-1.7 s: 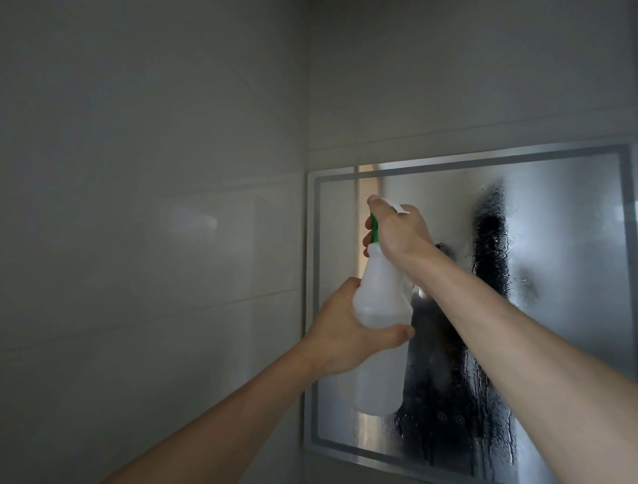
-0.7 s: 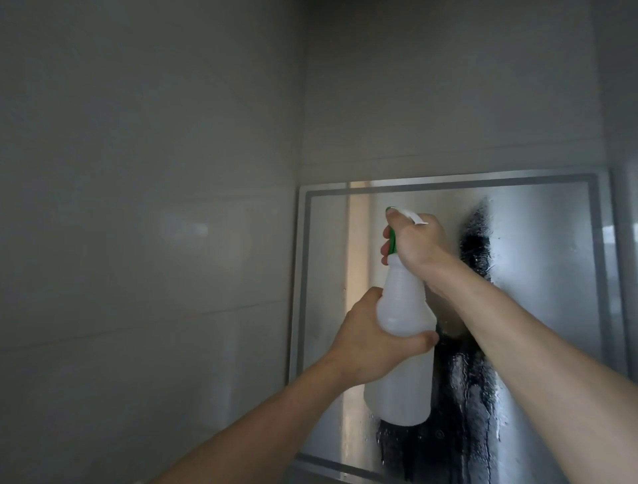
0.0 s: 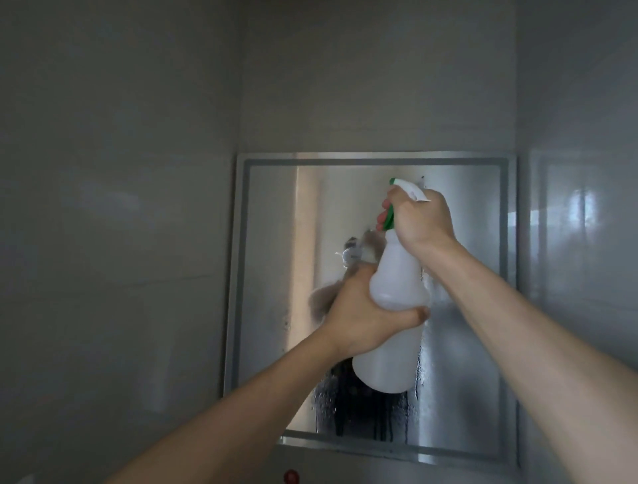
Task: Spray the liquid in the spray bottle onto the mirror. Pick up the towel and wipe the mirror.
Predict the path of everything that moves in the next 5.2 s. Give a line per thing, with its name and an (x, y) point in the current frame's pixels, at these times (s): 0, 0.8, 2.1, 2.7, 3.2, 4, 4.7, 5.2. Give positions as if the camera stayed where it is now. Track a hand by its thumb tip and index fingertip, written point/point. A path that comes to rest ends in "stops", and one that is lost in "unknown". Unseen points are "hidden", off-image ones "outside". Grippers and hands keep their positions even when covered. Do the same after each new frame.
large white spray bottle with green trigger: (397, 294) (473, 371) outside outside outside outside stops
left hand: (427, 316)/(403, 290) (509, 404)/(489, 362) outside outside outside outside outside outside
right hand: (394, 189)/(385, 209) (458, 258)/(460, 289) outside outside outside outside outside outside

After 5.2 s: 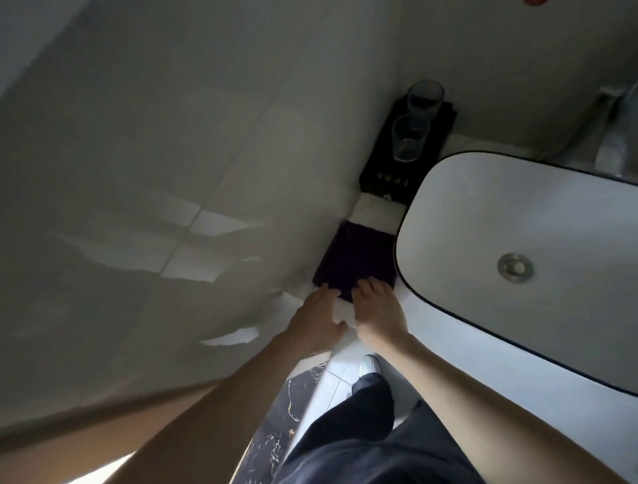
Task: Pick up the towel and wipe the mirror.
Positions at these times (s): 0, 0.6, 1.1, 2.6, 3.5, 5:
purple towel: (357, 259) (348, 257) (366, 299) hidden hidden hidden
left hand: (343, 320)/(336, 285) (327, 320)/(328, 303) (340, 295)/(340, 272) unknown
right hand: (357, 314)/(356, 291) (361, 288)/(356, 281) (381, 271)/(381, 274) unknown

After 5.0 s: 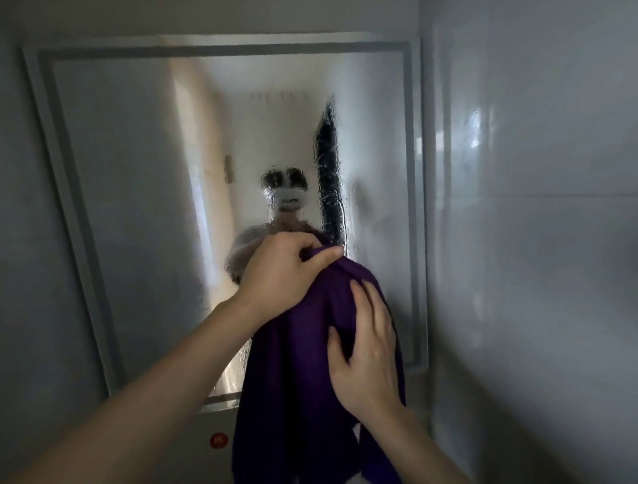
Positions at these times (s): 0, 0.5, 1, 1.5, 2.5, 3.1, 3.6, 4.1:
purple towel: (311, 369) (361, 301) (389, 218) (371, 165) (376, 151) (402, 190) (316, 183) (373, 189)
left hand: (340, 245)/(320, 265) (347, 231)/(336, 253) (307, 117)/(300, 98) (328, 133)/(314, 64) (325, 142)/(315, 62) (256, 167)/(245, 71) (251, 169)/(244, 76) (251, 169)/(242, 80)
right hand: (333, 327)/(352, 280) (355, 250)/(369, 214) (371, 162)/(374, 125) (345, 72)/(357, 40) (352, 59)/(365, 28) (368, 137)/(378, 108) (272, 116)/(277, 80) (333, 147)/(330, 111)

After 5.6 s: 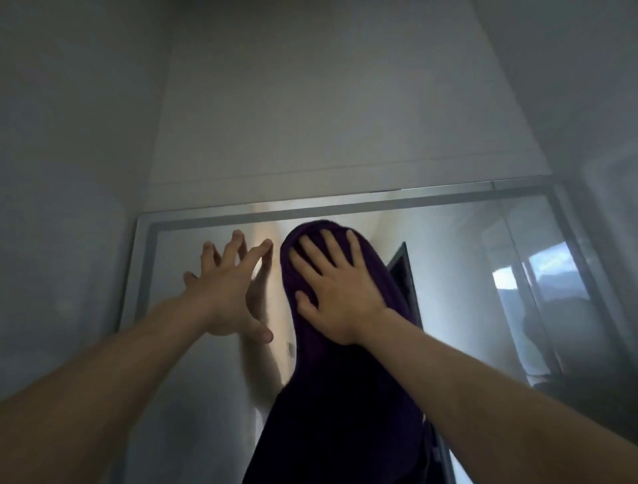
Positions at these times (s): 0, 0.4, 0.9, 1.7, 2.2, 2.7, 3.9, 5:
purple towel: (341, 364) (440, 374) (307, 359) (326, 342) (303, 430) (278, 351) (184, 383) (273, 477)
left hand: (274, 339)/(265, 234) (276, 339)/(264, 234) (262, 345)/(253, 234) (171, 385)/(178, 264) (168, 382)/(180, 261) (171, 381)/(182, 263) (131, 362)/(146, 266) (136, 381)/(170, 305)
right hand: (298, 290)/(292, 247) (351, 333)/(322, 292) (269, 278)/(266, 234) (261, 253)/(264, 211) (252, 415)/(216, 373) (218, 257)/(225, 214) (121, 300)/(128, 248) (204, 411)/(203, 354)

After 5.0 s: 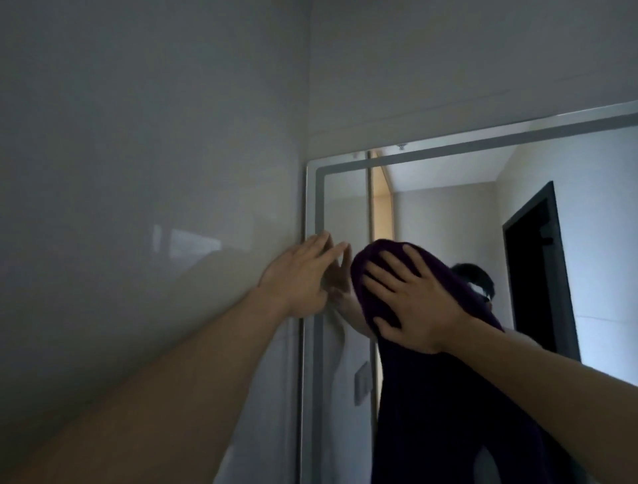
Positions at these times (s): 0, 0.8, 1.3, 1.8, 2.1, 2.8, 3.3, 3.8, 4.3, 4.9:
purple towel: (439, 374) (484, 456) outside outside outside outside outside outside outside outside
left hand: (325, 289)/(343, 235) (334, 295)/(344, 239) (451, 295)/(459, 234) (581, 302)/(545, 228) (572, 303)/(547, 228) (602, 412)/outside (594, 412)/outside (595, 413)/outside (604, 415)/outside outside
right hand: (377, 318)/(368, 276) (424, 387)/(411, 338) (555, 335)/(582, 299) outside outside outside outside outside outside outside

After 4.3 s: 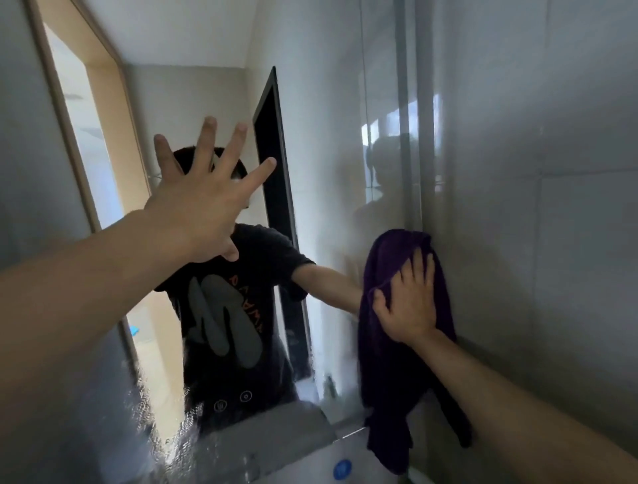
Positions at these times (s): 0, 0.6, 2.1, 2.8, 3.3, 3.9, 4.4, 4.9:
purple towel: (404, 344) (385, 374) (275, 441) (247, 384) (180, 444) (167, 384) (116, 466) (93, 355)
left hand: (241, 258)/(272, 151) (263, 345)/(310, 254) (161, 297)/(150, 179) (161, 290)/(146, 175) (109, 279)/(68, 154) outside outside outside
right hand: (379, 293)/(396, 270) (368, 324)/(379, 321) (226, 412)/(198, 386) (205, 330)/(217, 292) (128, 436)/(88, 402) (96, 326)/(93, 270) (47, 478)/outside outside

